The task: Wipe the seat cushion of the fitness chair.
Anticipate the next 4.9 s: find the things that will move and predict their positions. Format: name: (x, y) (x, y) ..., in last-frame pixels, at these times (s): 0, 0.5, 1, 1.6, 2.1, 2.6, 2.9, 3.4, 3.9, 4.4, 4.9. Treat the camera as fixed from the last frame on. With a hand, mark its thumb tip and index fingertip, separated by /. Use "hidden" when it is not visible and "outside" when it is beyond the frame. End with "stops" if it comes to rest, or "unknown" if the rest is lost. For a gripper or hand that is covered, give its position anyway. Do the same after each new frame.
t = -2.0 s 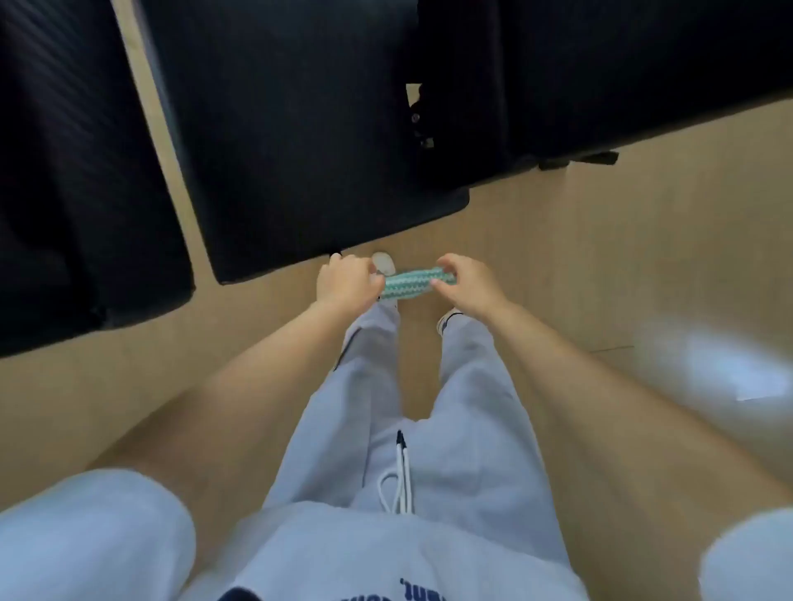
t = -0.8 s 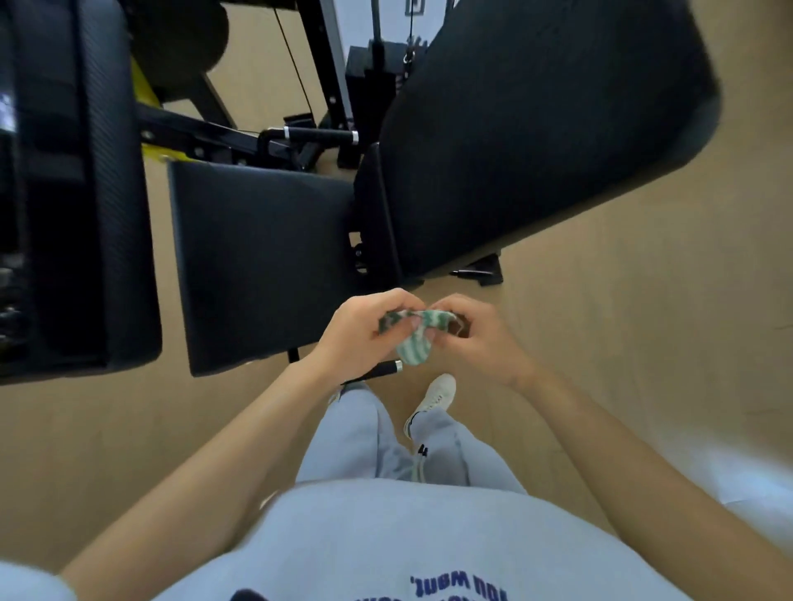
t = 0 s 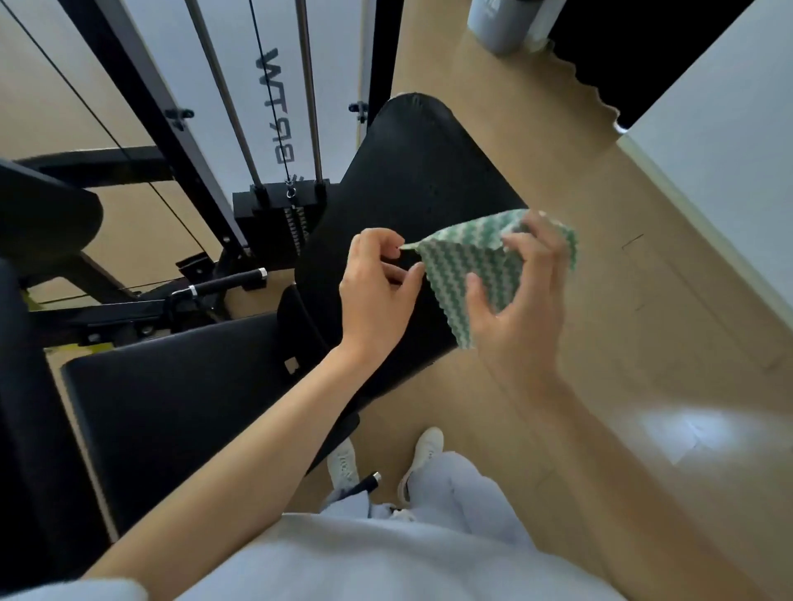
green and white striped cleaning cloth: (481, 263) (463, 264) (443, 271) (386, 297) (439, 193) (388, 292) (396, 189) (341, 309) (331, 264) (335, 267) (404, 189)
left hand: (417, 267)/(402, 249) (395, 322)/(371, 291) (380, 341)/(353, 313) (346, 357)/(324, 346) (358, 349)/(323, 334) (355, 358)/(324, 336) (360, 352)/(326, 335) (310, 330)/(299, 314) (364, 246)/(328, 229) (363, 252)/(319, 261) (444, 207)/(425, 159)
right hand: (478, 273)/(505, 243) (415, 308)/(407, 253) (411, 324)/(395, 272) (365, 345)/(343, 302) (389, 234)/(390, 173) (377, 333)/(357, 288) (371, 233)/(361, 178) (331, 335)/(306, 300) (386, 244)/(373, 215) (458, 182)/(481, 158) (494, 165)/(489, 159)

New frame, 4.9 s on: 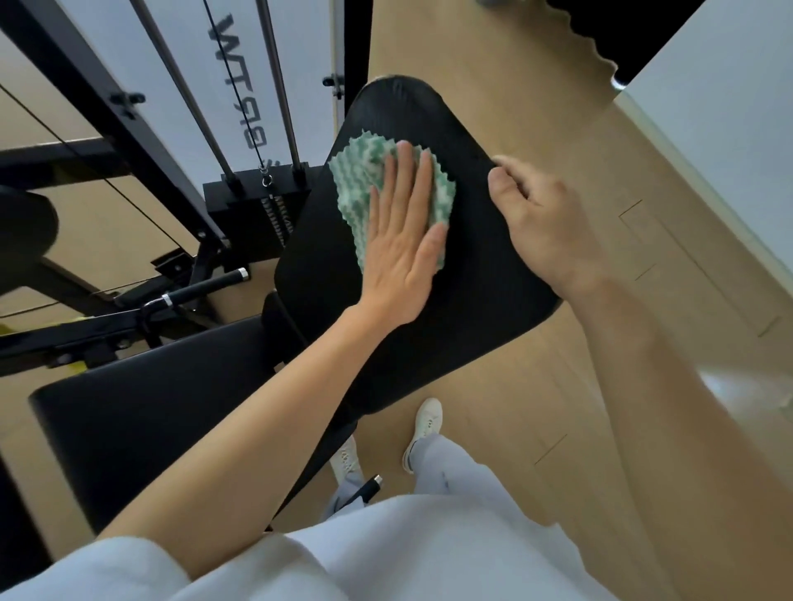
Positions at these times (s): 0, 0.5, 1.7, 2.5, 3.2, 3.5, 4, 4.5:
green and white striped cleaning cloth: (389, 198) (339, 204) (442, 127) (404, 126) (508, 241) (507, 304) (491, 323) (410, 374)
left hand: (438, 219)/(412, 159) (373, 170)/(330, 160) (448, 150)/(454, 126) (411, 62)/(414, 57) (536, 288)/(524, 227) (494, 378)/(513, 326) (472, 365)/(467, 320) (400, 393)/(388, 376)
right hand: (495, 168)/(488, 156) (498, 170)/(482, 177) (495, 190)/(478, 163) (405, 93)/(406, 63) (546, 288)/(548, 225) (505, 363)/(550, 310) (514, 332)/(560, 304) (419, 381)/(433, 354)

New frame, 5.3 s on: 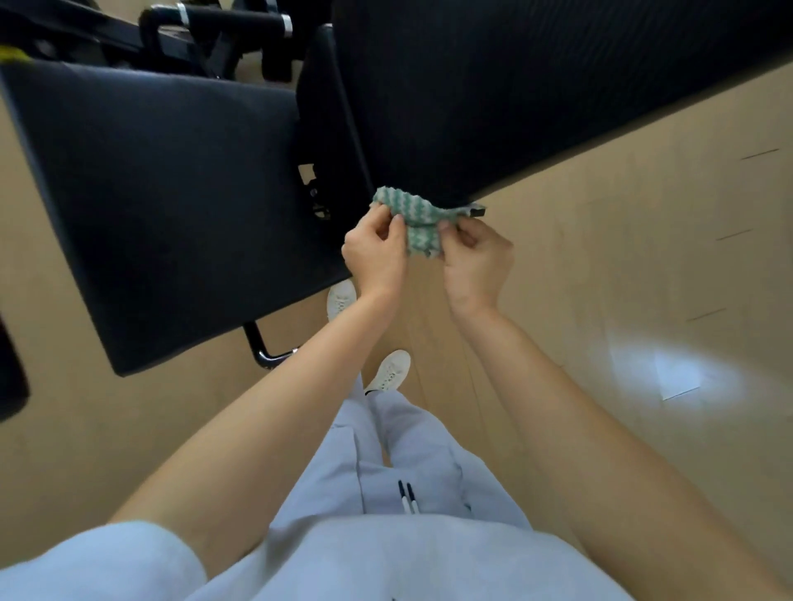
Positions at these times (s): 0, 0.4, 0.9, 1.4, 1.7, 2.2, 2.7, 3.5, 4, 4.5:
green and white striped cleaning cloth: (419, 219) (560, 170) outside outside outside hidden outside outside outside outside
left hand: (394, 217)/(401, 224) (529, 153)/(525, 145) outside outside outside unknown
right hand: (446, 224)/(439, 238) (618, 148)/(611, 147) outside outside outside unknown

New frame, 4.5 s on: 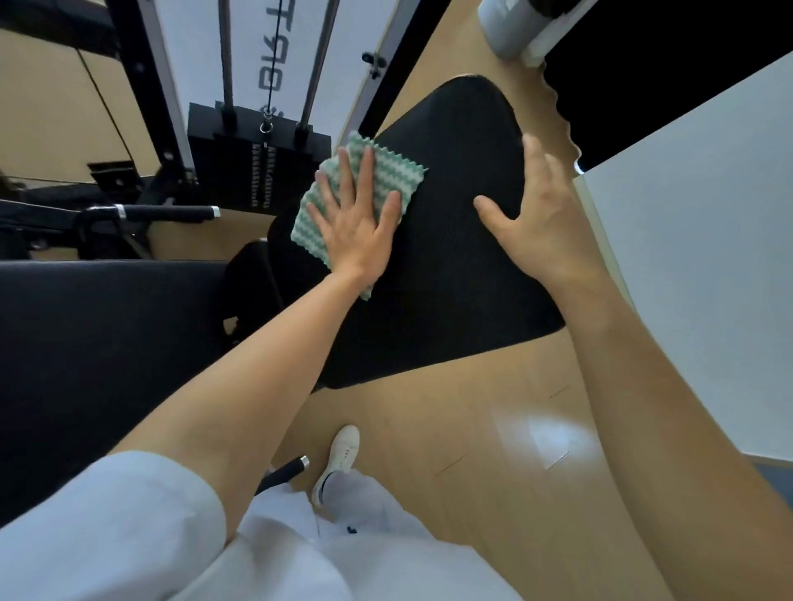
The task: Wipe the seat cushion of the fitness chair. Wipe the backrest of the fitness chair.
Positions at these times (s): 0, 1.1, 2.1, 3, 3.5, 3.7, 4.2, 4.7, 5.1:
green and white striped cleaning cloth: (356, 204) (490, 266) (500, 298) (317, 366) (273, 321) (265, 311) (290, 369) (285, 339) (284, 344)
left hand: (392, 191)/(364, 153) (511, 288)/(498, 237) (536, 324)/(505, 279) (299, 367)/(312, 355) (256, 360)/(239, 345) (290, 328)/(280, 316) (312, 393)/(312, 392) (306, 374)/(308, 375) (307, 383)/(310, 386)
right hand: (480, 196)/(532, 131) (550, 233)/(521, 214) (573, 274)/(510, 270) (330, 393)/(319, 383) (285, 322)/(270, 283) (280, 308)/(276, 292) (300, 362)/(301, 351) (280, 312)/(287, 296) (284, 318)/(291, 297)

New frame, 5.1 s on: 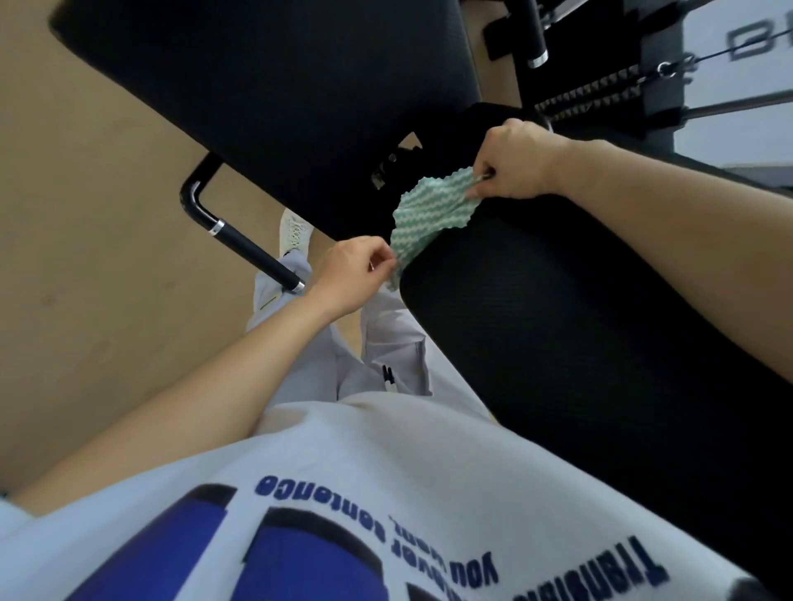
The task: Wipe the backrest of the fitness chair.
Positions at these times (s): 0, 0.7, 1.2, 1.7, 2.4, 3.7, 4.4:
green and white striped cleaning cloth: (430, 213) (497, 148) (454, 112) (465, 152) (421, 148) (369, 193) (364, 201)
left hand: (393, 260)/(390, 265) (441, 199)/(438, 200) (411, 193)/(401, 190) (429, 203)/(434, 174) (351, 142)/(348, 59) (296, 195)/(256, 124) (252, 223)/(251, 237)
right hand: (466, 199)/(493, 196) (538, 134)/(547, 135) (505, 133)/(516, 126) (431, 195)/(430, 157) (393, 180)/(401, 154) (353, 252)/(357, 251) (349, 258)/(359, 248)

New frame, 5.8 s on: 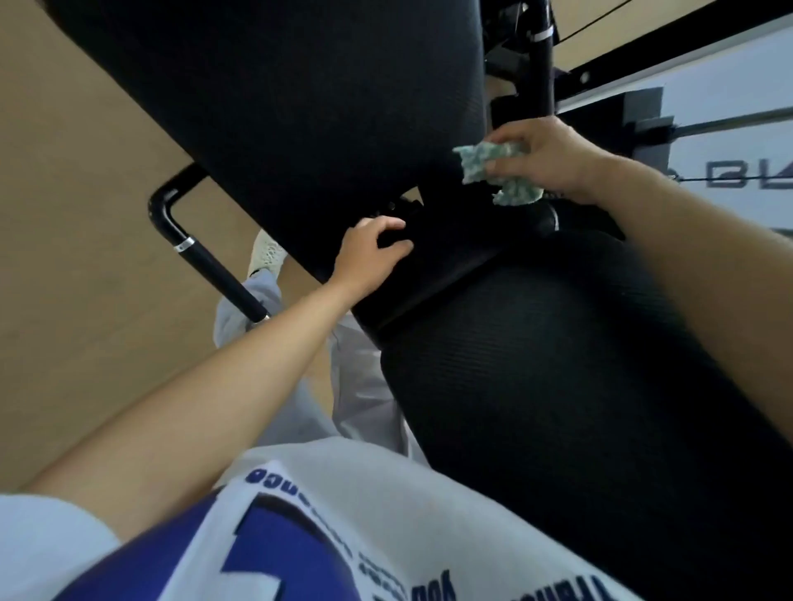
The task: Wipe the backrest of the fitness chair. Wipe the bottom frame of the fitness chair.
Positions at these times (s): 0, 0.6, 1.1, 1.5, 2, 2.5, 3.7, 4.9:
green and white striped cleaning cloth: (494, 169) (497, 183) (563, 150) (398, 266) (360, 237) (329, 305) (370, 375) outside
left hand: (409, 242)/(401, 227) (451, 236)/(433, 217) (435, 246)/(428, 223) (363, 265)/(370, 255) (278, 258)/(289, 263) (225, 315)/(236, 297) (221, 334)/(237, 319) outside
right hand: (484, 169)/(481, 160) (508, 193)/(503, 193) (557, 139)/(554, 157) (378, 297)/(376, 281) (340, 269)/(350, 255) (309, 340)/(310, 339) (392, 420)/(396, 389) outside

